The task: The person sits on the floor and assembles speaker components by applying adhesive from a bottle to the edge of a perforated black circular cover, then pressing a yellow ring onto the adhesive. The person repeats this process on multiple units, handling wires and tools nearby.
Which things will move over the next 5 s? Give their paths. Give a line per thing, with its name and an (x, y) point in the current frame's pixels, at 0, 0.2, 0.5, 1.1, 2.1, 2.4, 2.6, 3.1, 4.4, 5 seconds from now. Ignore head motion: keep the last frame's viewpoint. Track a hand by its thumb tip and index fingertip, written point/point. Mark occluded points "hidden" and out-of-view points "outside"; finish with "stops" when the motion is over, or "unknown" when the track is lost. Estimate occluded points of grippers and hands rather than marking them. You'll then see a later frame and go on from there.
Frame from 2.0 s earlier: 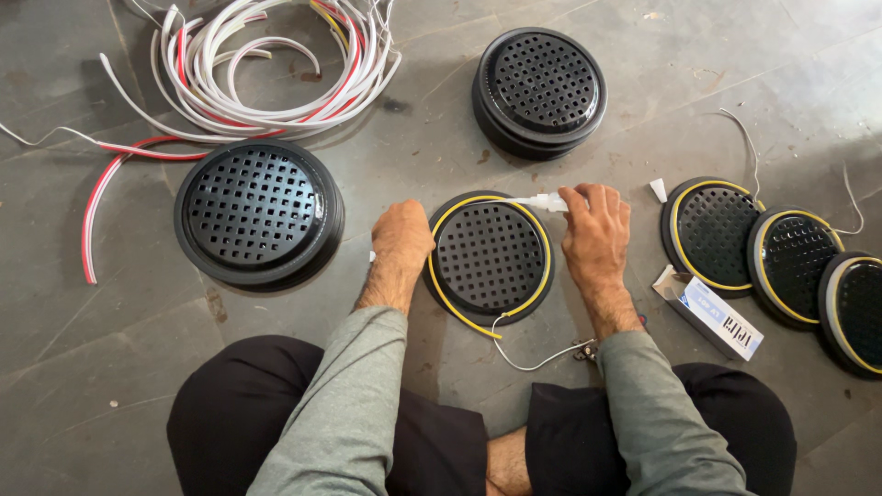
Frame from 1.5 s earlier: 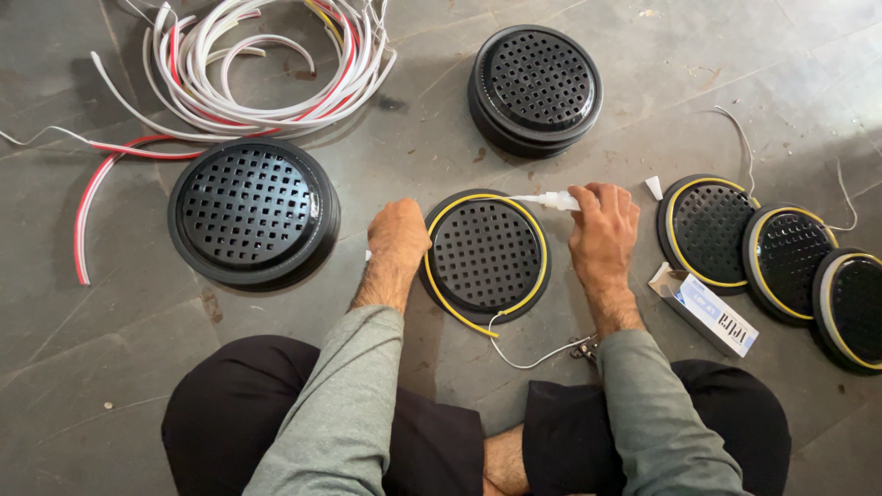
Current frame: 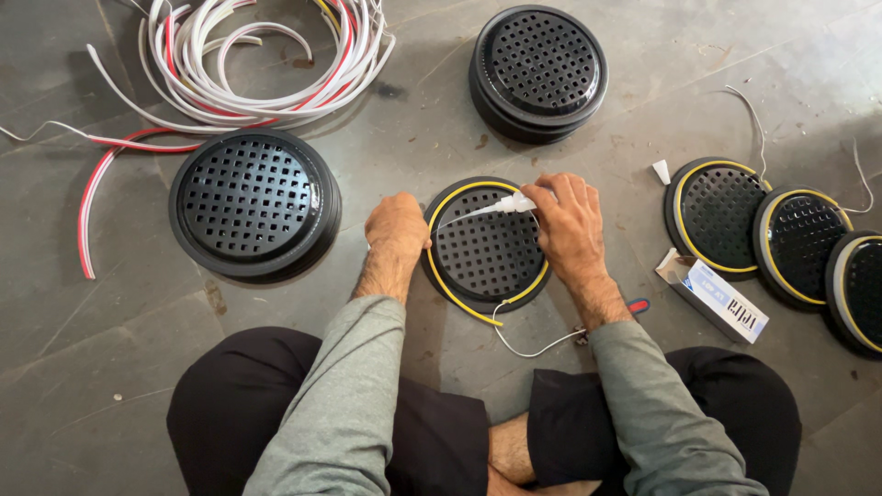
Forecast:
white glue bottle with long nozzle: (520, 203) (520, 202) (529, 200) (610, 189) stops
left hand: (424, 242)/(411, 226) (425, 242)/(413, 224) (426, 242)/(411, 225) (426, 243)/(411, 223) (425, 238)/(411, 232) (424, 238)/(415, 245) (424, 237)/(415, 246) (427, 200)/(427, 195) (435, 216)/(427, 217) (427, 219)/(417, 214)
right hand: (536, 214)/(526, 190) (536, 213)/(526, 189) (540, 208)/(535, 186) (598, 196)/(623, 182) (584, 230)/(592, 217) (557, 229)/(555, 204) (554, 231)/(554, 206) (549, 300)/(557, 288) (525, 310)/(552, 299) (521, 310)/(551, 294)

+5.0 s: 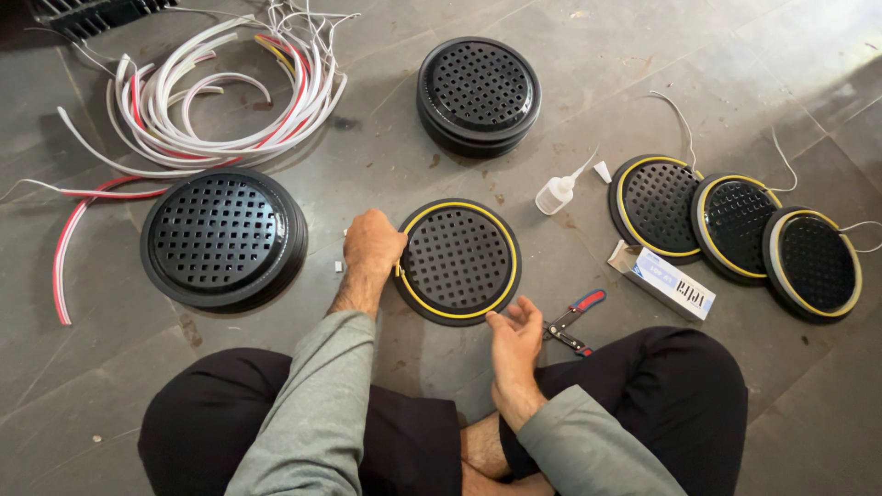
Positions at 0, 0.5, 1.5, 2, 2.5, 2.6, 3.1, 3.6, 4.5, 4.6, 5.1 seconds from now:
yellow light strip with white wire: (401, 267) (402, 269) (404, 268) (405, 269) (409, 268) (410, 269) (409, 269) (416, 272) (430, 279) stops
red and black handled wire cutter: (568, 327) (568, 327) (568, 327) (568, 333) (580, 319) (578, 311) (555, 301) (490, 271) (424, 259) stops
left hand: (394, 239)/(385, 235) (400, 242)/(387, 234) (402, 246)/(393, 252) (409, 245)/(398, 253) (412, 243)/(402, 252) (411, 243)/(402, 251) (411, 243)/(402, 250) (416, 244)/(407, 246) (424, 243)/(416, 241) stops
right hand: (491, 315)/(519, 297) (477, 315)/(491, 294) (526, 341)/(534, 292) (586, 313)/(579, 286) (591, 312)/(586, 296) (588, 309)/(591, 296) (568, 314)/(554, 288) (496, 284)/(486, 272) (463, 263)/(462, 261) (462, 265)/(461, 263) (458, 265)/(441, 258)

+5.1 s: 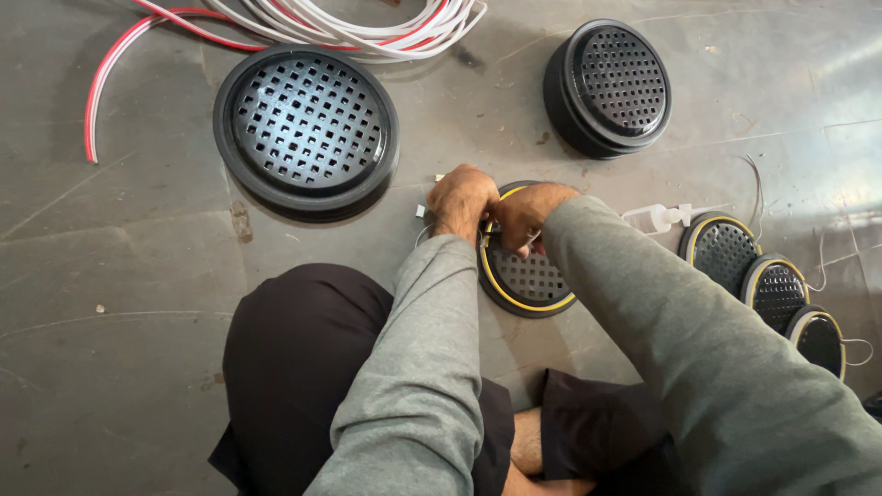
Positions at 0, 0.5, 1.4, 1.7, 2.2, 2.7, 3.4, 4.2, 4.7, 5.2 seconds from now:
black perforated round cover: (532, 258) (531, 255) (517, 250) (518, 249) (519, 250) (518, 250) (521, 251) (508, 245) (497, 246) (497, 246)
yellow light strip with white wire: (485, 255) (484, 255) (486, 212) (488, 214) (489, 214) (490, 213) (482, 215) (460, 234) (453, 228) (452, 228)
red and black handled wire cutter: (507, 236) (504, 233) (527, 237) (528, 238) (534, 239) (539, 244) (542, 240) (651, 335) (736, 328) (756, 328)
left hand: (493, 214)/(487, 208) (497, 215)/(486, 210) (478, 223)/(486, 234) (482, 226)/(485, 235) (482, 224)/(484, 233) (482, 224)/(481, 230) (489, 227)/(488, 231) (420, 141)/(408, 146) (470, 205)/(465, 196) (460, 210)/(460, 206)
right hand: (529, 253)/(503, 238) (528, 248)/(525, 245) (513, 256)/(509, 248) (513, 250)/(507, 248) (508, 253)/(509, 245) (509, 263)/(519, 244) (503, 259)/(517, 238) (608, 331)/(609, 318) (582, 346)/(597, 301) (577, 337)/(588, 301)

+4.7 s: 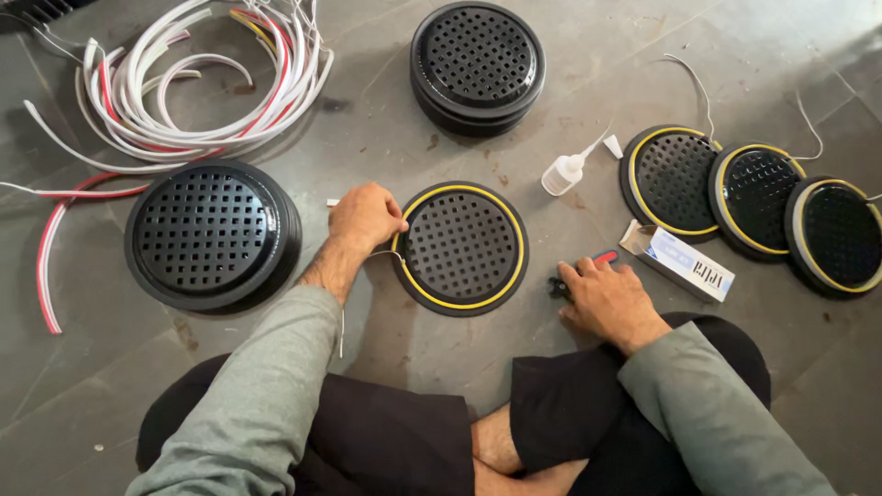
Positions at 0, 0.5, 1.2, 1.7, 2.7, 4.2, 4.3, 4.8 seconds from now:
white glue bottle with long nozzle: (565, 172) (565, 172) (565, 172) (565, 172) (535, 185) (494, 226) stops
red and black handled wire cutter: (579, 281) (571, 280) (561, 247) stops
left hand: (404, 226)/(397, 220) (400, 234)/(399, 230) (403, 232)/(400, 236) (400, 235)/(400, 237) (400, 238)/(392, 236) stops
right hand: (564, 316)/(563, 267) (553, 311)/(554, 270) (570, 267)/(587, 256) (551, 210)/(578, 182) (530, 201)/(542, 179) (515, 239)/(505, 216) stops

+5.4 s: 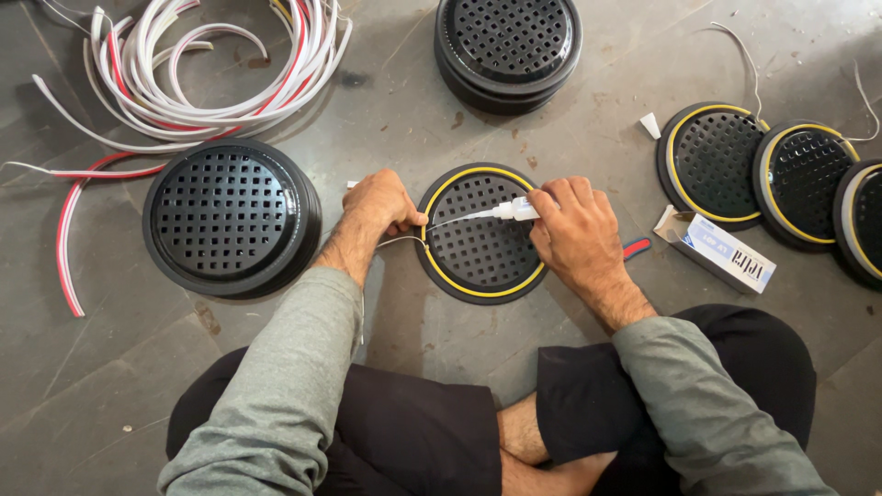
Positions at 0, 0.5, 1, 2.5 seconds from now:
white glue bottle with long nozzle: (521, 208) (526, 194) (528, 193) (625, 175)
right hand: (542, 223)/(532, 197) (542, 211)/(538, 184) (545, 209)/(541, 183) (609, 188)/(638, 173)

